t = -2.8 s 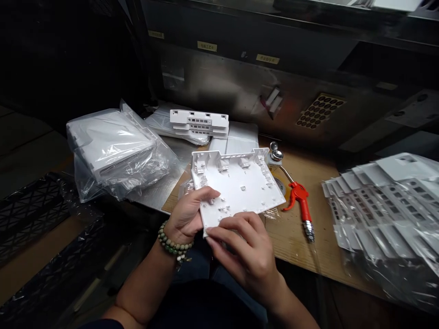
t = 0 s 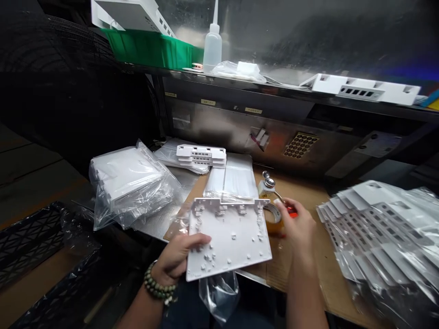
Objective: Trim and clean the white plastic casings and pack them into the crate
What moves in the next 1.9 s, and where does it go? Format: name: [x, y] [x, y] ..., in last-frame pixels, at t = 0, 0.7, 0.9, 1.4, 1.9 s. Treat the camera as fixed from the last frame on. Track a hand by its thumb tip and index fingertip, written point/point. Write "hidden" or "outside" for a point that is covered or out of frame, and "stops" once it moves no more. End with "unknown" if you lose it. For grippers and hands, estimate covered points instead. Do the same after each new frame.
white plastic casing: [228, 237] [259, 207] [294, 206] [252, 178] [249, 176]
clear plastic bag: [218, 292] [205, 229] [210, 205] [221, 195] [234, 194]
left hand: [213, 241]/[211, 236] [197, 212]/[205, 201] [210, 193]/[205, 180] [233, 186]/[220, 168] [244, 235]/[250, 226]
right hand: [276, 201]/[280, 201] [289, 214]/[269, 213] [337, 230]/[321, 216] [260, 190]/[266, 179] [256, 190]/[262, 178]

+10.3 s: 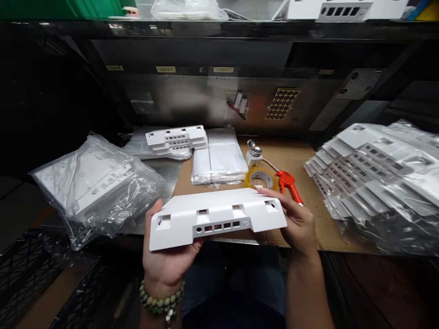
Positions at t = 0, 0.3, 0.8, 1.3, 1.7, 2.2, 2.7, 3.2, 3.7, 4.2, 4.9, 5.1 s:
white plastic casing: [216, 218] [217, 215] [194, 213] [186, 209] [189, 199] [192, 187] [191, 191] [196, 192] [195, 190] [196, 186] [219, 206] [223, 208]
small white wipe: hidden hidden [260, 186] [258, 159] [255, 150] [214, 189] [199, 205] [201, 208] [182, 229] [213, 234] [276, 187] [281, 189]
left hand: [163, 204]/[180, 194] [164, 206]/[178, 196] [147, 220]/[156, 192] [143, 220]/[147, 189] [152, 207]/[154, 182] [159, 198]/[159, 177] [169, 207]/[163, 185] [173, 207]/[173, 183] [173, 204]/[176, 182] [156, 204]/[165, 179] [149, 206]/[184, 192] [152, 203]/[188, 198]
right hand: [269, 204]/[263, 191] [265, 203]/[262, 191] [265, 180]/[264, 180] [259, 161]/[257, 160] [258, 148]/[254, 151] [222, 192]/[217, 186] [204, 212]/[198, 208] [204, 212]/[198, 212] [193, 235]/[186, 233] [220, 233]/[217, 227] [279, 186]/[270, 186] [281, 187]/[274, 186]

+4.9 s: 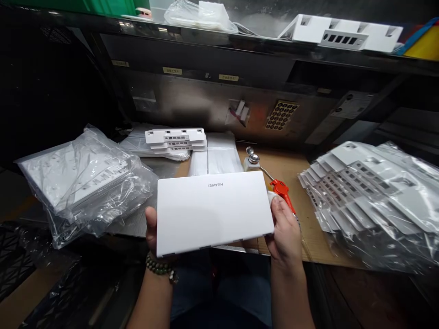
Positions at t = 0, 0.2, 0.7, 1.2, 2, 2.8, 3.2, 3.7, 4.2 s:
white plastic casing: [214, 211] [219, 213] [214, 216] [227, 214] [214, 204] [217, 204] [233, 202] [231, 198] [211, 195]
small white wipe: [272, 196] [276, 198] [298, 195] [286, 201] [236, 211] [262, 191] [297, 183] [298, 200] [190, 246]
left hand: [143, 206]/[180, 194] [147, 204]/[183, 201] [187, 224]/[189, 216] [200, 225]/[202, 220] [203, 231]/[217, 222] [199, 227]/[210, 221] [188, 220]/[200, 213] [194, 190]/[212, 184] [190, 185]/[185, 170]
right hand: [275, 196]/[266, 195] [277, 197]/[270, 195] [300, 195]/[296, 192] [291, 201]/[281, 202] [241, 212]/[238, 211] [268, 192]/[268, 192] [302, 179]/[289, 184] [304, 196]/[299, 196] [199, 248]/[192, 247]

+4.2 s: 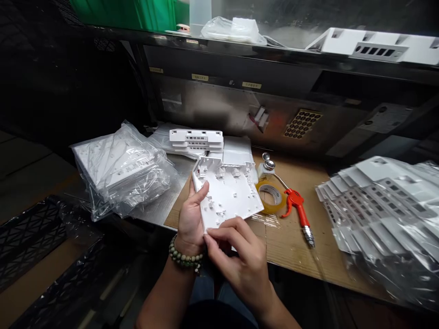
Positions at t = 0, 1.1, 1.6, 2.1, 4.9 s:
white plastic casing: [226, 194] [213, 201] [211, 214] [223, 218] hidden
small white wipe: [206, 236] [268, 214] [287, 188] [277, 184] [269, 195]
left hand: [208, 181]/[203, 167] [175, 186]/[196, 194] [170, 198]/[186, 186] [190, 208]/[195, 183] unknown
right hand: [213, 239]/[208, 236] [273, 216]/[269, 212] [295, 194]/[293, 189] [284, 186]/[281, 184] unknown

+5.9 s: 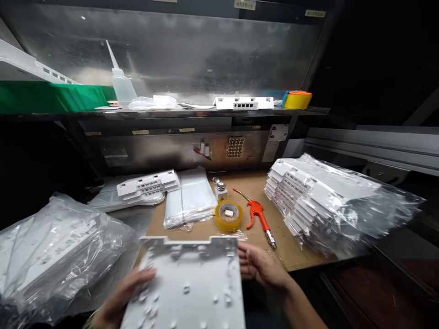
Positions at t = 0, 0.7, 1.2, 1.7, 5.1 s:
white plastic casing: [189, 283] [259, 233] [259, 235] [217, 218] [307, 176]
left hand: [169, 266]/[174, 268] [194, 208]/[192, 196] [193, 202]/[189, 199] [200, 204]/[197, 201] unknown
right hand: [243, 245]/[228, 246] [291, 234]/[278, 228] [286, 236]/[274, 234] [231, 229]/[224, 229] unknown

